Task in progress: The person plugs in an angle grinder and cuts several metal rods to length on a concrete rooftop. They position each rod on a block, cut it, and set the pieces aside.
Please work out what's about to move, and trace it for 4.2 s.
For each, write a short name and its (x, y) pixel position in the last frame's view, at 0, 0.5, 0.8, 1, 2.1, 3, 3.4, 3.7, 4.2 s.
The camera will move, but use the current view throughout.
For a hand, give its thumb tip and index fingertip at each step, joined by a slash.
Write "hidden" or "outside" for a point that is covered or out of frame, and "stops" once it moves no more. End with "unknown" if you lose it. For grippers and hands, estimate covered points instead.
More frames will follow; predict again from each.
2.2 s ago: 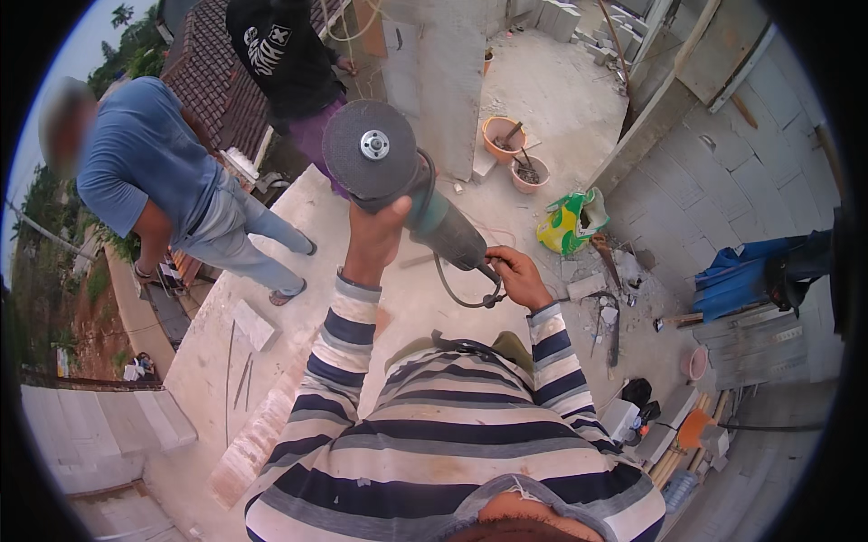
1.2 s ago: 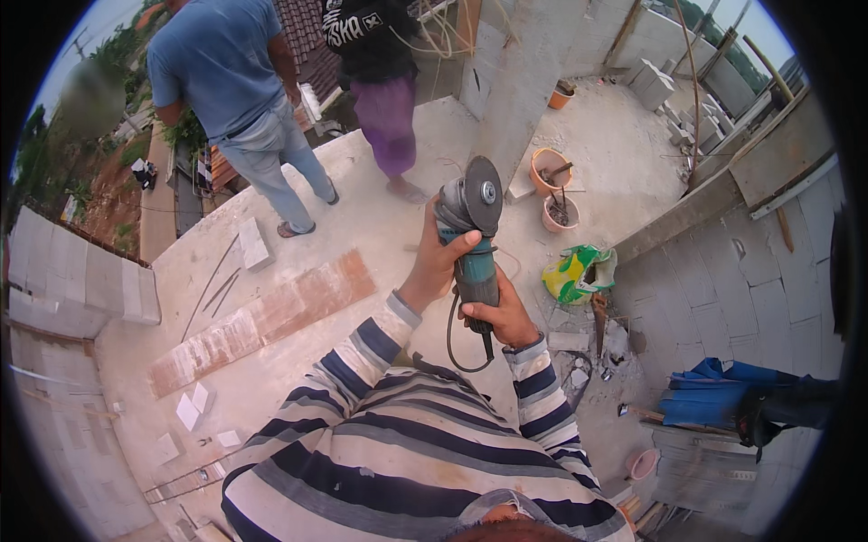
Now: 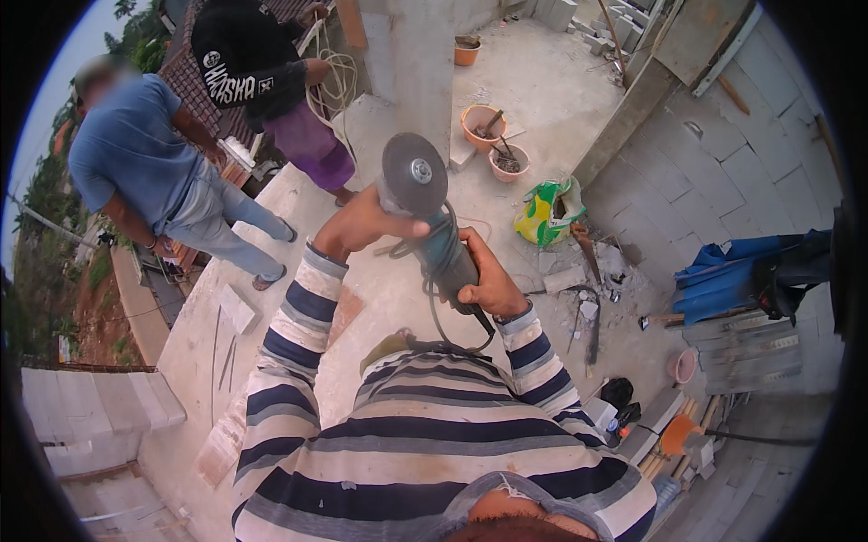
teal angle grinder: (434, 233) (424, 232) (374, 206) (345, 202) (243, 339) (274, 274) (180, 396) (196, 436) (323, 260)
left hand: (421, 232)/(424, 181) (414, 239)/(407, 187) (348, 201)/(331, 162) (305, 190)/(285, 158) (187, 334)/(201, 298) (295, 267)/(302, 266) (182, 390)/(186, 378) (205, 431)/(198, 413) (349, 270)/(345, 263)
right hand: (451, 294)/(444, 242) (469, 230)/(463, 232) (470, 216)/(460, 222) (456, 231)/(444, 237) (579, 266)/(581, 268) (446, 261)/(445, 259) (505, 223)/(501, 223) (423, 228)/(424, 223) (367, 229)/(361, 232)

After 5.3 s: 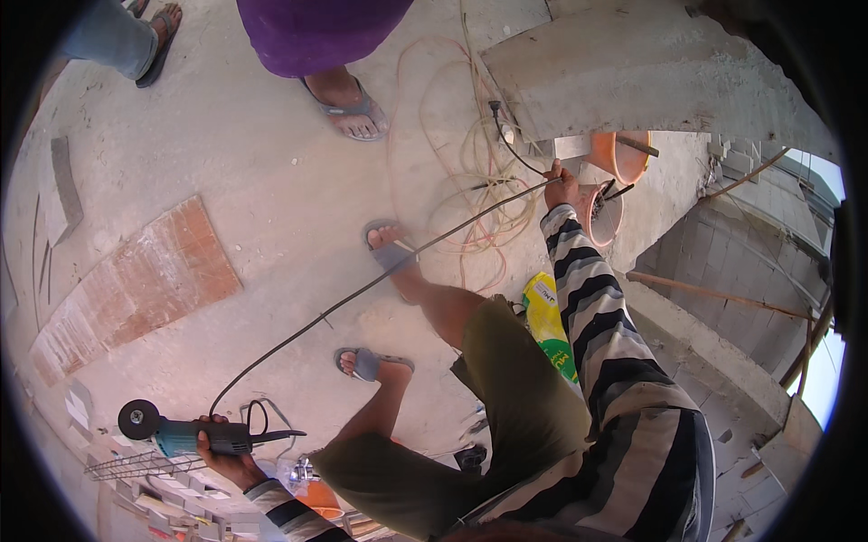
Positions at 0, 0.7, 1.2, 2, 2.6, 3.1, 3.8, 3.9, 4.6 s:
teal angle grinder: (183, 435) (218, 274) (238, 258) (226, 265) stops
white extension cord socket: (507, 134) (423, 252) (370, 285) (326, 281) (452, 202) (437, 215) (409, 238) (405, 239) (381, 244)
left hand: (202, 432)/(201, 418) (239, 281)/(241, 264) (255, 265)/(256, 257) (307, 264)/(311, 262) (235, 272)/(218, 262) (311, 215)/(294, 199) (366, 258)/(363, 239) (364, 259)/(361, 243) (356, 264)/(351, 255)
right hand: (552, 162)/(549, 168) (426, 264)/(415, 233) (374, 294)/(366, 275) (332, 298)/(324, 265) (445, 216)/(451, 197) (446, 330)/(453, 319) (418, 251)/(403, 225) (413, 251)/(399, 226) (384, 247)/(375, 237)

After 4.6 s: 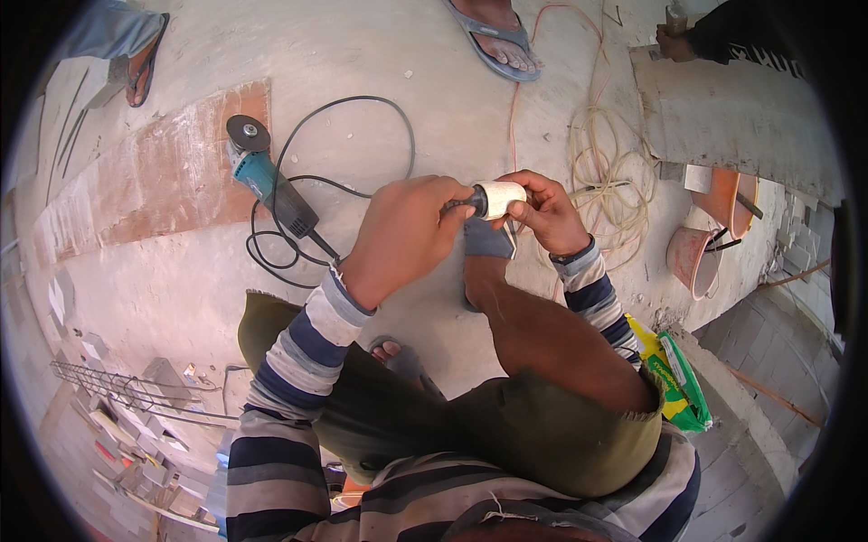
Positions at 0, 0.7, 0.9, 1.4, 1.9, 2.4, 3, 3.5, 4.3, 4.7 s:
teal angle grinder: (263, 180) (263, 180) (263, 180) (278, 169) (241, 170) hidden hidden hidden hidden hidden
white extension cord socket: (502, 199) (466, 180) (449, 196) (478, 115) (369, 37) stops
left hand: (467, 210)/(462, 196) (413, 206)/(399, 212) (399, 222)/(390, 227) (298, 165)/(262, 183) (260, 155)/(238, 145) unknown
right hand: (508, 203)/(492, 189) (468, 190)/(455, 177) (446, 204)/(434, 193) (479, 123)/(476, 109) (288, 123)/(275, 59) unknown

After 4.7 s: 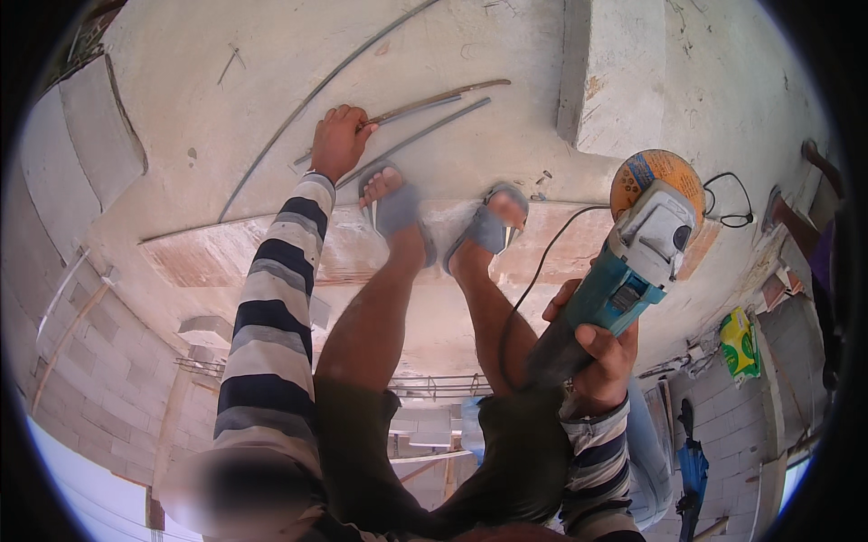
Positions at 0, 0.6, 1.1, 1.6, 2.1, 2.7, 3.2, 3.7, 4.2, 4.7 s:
teal angle grinder: (617, 287) (649, 185) (638, 206) (611, 202) (620, 198) (626, 195) (694, 166) (695, 176) (696, 198) (685, 216)
long gray metal rod: (315, 92) (315, 92) (315, 92) (315, 92) (315, 92) (315, 92) (315, 92) (315, 92) (315, 92) (348, 54)
rusty brown metal rod: (414, 107) (412, 56) (444, 22) stops
short gray metal rod: (400, 117) (400, 117) (400, 117) (400, 113) (395, 110) (422, 111) stops
left hand: (372, 124)/(363, 121) (400, 53)/(408, 63) (402, 99)/(392, 84) (395, 123)/(395, 106) (395, 114)/(392, 98) (508, 156)/(508, 121) (611, 176)/(625, 116) (635, 193)/(641, 132) (371, 49)/(353, 43) (328, 74)/(324, 67)
right hand: (581, 328)/(585, 275) (641, 194)/(635, 159) (619, 201)/(618, 168) (607, 190)/(595, 162) (594, 193)/(598, 163) (600, 196)/(597, 156) (695, 173)/(655, 116) (696, 176)/(668, 131) (653, 181)/(669, 167) (644, 212)/(666, 206)

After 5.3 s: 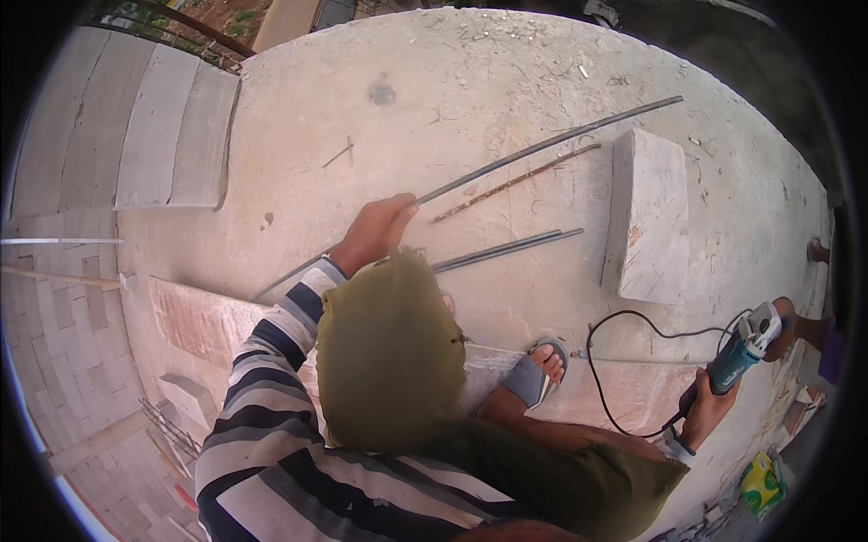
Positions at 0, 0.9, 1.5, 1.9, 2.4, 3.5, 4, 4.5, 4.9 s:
teal angle grinder: (735, 358) (734, 338) (721, 359) (701, 256) (680, 204) stops
long gray metal rod: (427, 198) (583, 206) (644, 214) (628, 209) (658, 200) (666, 197) stops
right hand: (704, 372)/(722, 361) (704, 341)/(710, 333) (688, 369)/(707, 357) (680, 287)/(701, 269) (666, 242)/(683, 229) (667, 233)/(680, 229) stops

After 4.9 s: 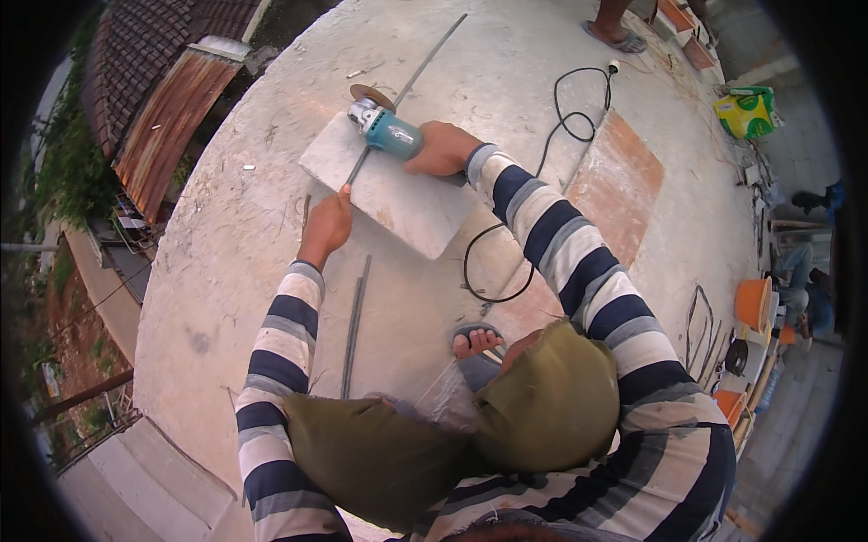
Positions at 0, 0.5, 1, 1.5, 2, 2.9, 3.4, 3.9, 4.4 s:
long gray metal rod: (350, 180) (349, 180) (349, 180) (349, 179) (350, 180) (351, 179) (350, 179) (350, 179) (285, 357)

